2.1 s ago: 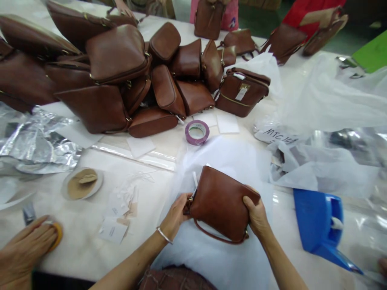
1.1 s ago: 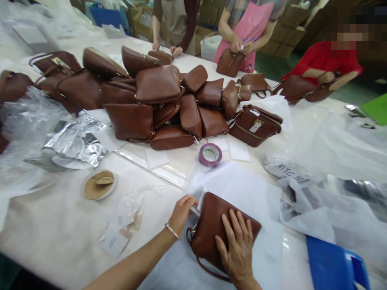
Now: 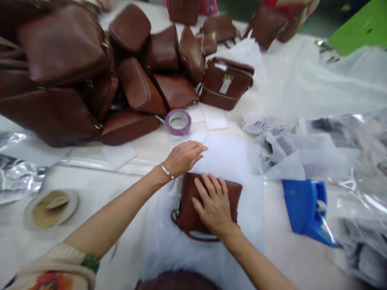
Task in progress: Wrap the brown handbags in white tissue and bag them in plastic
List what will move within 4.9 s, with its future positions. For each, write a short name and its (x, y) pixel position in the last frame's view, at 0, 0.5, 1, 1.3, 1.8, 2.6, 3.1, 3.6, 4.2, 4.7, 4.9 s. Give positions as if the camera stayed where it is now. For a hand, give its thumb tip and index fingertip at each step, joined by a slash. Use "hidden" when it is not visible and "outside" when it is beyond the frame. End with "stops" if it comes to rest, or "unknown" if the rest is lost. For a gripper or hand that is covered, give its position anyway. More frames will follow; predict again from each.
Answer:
brown leather handbag: (209, 205) (209, 191) (209, 187) (208, 193) (207, 209) (204, 211) (204, 203) stops
white tissue sheet: (206, 205) (206, 205) (206, 205) (206, 205) (206, 205) (206, 205) (205, 182) (204, 173) (202, 176) (204, 178) (205, 181)
left hand: (198, 153)/(203, 146) outside outside (197, 239)/(203, 221) (202, 141)/(204, 134) (204, 139)/(203, 138) (175, 142)/(179, 138) (185, 128)/(176, 124) (174, 135)/(171, 139) (165, 141)/(163, 146) (165, 143)/(161, 147)
right hand: (196, 199)/(196, 182) (193, 200)/(202, 176) (193, 199)/(202, 176) (196, 194)/(199, 178) (187, 202)/(199, 177) (197, 198)/(201, 179) (234, 139)/(234, 143) (222, 162)/(219, 166) (213, 140)/(214, 138) (225, 146)/(225, 147) (223, 155)/(223, 151)

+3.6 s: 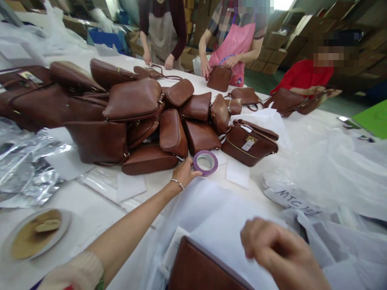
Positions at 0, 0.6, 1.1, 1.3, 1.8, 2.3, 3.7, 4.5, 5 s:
white tissue sheet: (212, 238) (209, 241) (212, 247) (212, 252) (210, 283) (202, 278) outside outside outside
left hand: (201, 173)/(194, 167) (190, 181)/(185, 184) (181, 188)/(177, 192) (181, 191)/(175, 194) (157, 221)/(154, 220) (128, 269)/(132, 271) outside outside (171, 239)/(169, 225)
right hand: (250, 258)/(244, 257) (230, 197)/(231, 194) (247, 216)/(246, 215) (242, 227)/(242, 218) outside outside outside outside outside

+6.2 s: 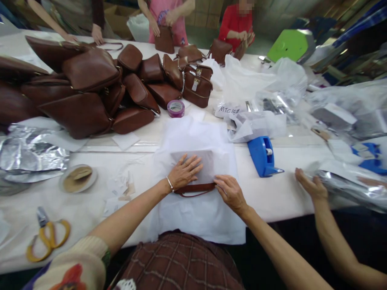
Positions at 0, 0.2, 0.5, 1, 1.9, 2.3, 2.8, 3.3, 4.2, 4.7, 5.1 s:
white tissue sheet: (195, 177) (194, 181) (195, 182) (194, 182) (193, 187) (192, 191) (193, 180) (193, 175) stops
left hand: (197, 177)/(203, 167) (196, 178)/(201, 175) (195, 182)/(199, 181) (188, 185)/(195, 185) (195, 194)/(193, 194) (197, 207)/(196, 192) (186, 197)/(191, 193) (176, 187)/(180, 180) (154, 180)/(152, 185) (192, 191)/(189, 178) (184, 183)/(182, 185)
right hand: (218, 186)/(213, 181) (214, 222)/(214, 224) (203, 239)/(199, 221) (203, 224)/(209, 225) (215, 214)/(214, 215) (209, 191)/(206, 190) (203, 176)/(201, 176) (205, 173)/(204, 175) stops

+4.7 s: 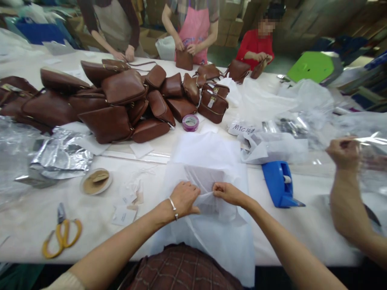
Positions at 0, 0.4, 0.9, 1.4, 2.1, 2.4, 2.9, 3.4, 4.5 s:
left hand: (201, 212)/(199, 197) (193, 202)/(191, 203) (188, 190)/(184, 193) (187, 189)/(183, 191) (187, 188)/(183, 191) (186, 189)/(182, 191) (187, 189)/(182, 192) (187, 190)/(183, 191) (217, 201)/(221, 187)
right hand: (215, 194)/(216, 196) (216, 194)/(217, 195) (219, 205)/(218, 197) (239, 206)/(240, 212) (246, 207)/(241, 206) (240, 194)/(239, 198) (243, 198)/(250, 195) (196, 206)/(190, 194) (199, 200)/(192, 190)

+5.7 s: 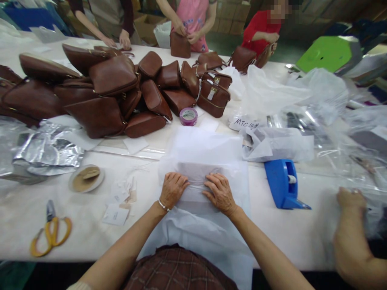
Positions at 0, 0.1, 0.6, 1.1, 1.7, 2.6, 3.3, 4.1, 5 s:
left hand: (188, 181)/(186, 180) (183, 178)/(183, 176) (205, 211)/(209, 199) (205, 216)/(209, 199) (204, 215)/(209, 199) (204, 215)/(208, 198) (203, 213)/(208, 199) (207, 215)/(209, 198) (206, 212)/(210, 198)
right hand: (204, 192)/(203, 184) (204, 191)/(204, 184) (206, 189)/(203, 183) (241, 189)/(244, 178) (246, 210)/(243, 203) (232, 220)/(231, 221) (224, 224)/(216, 214) (317, 208)/(311, 203) unknown

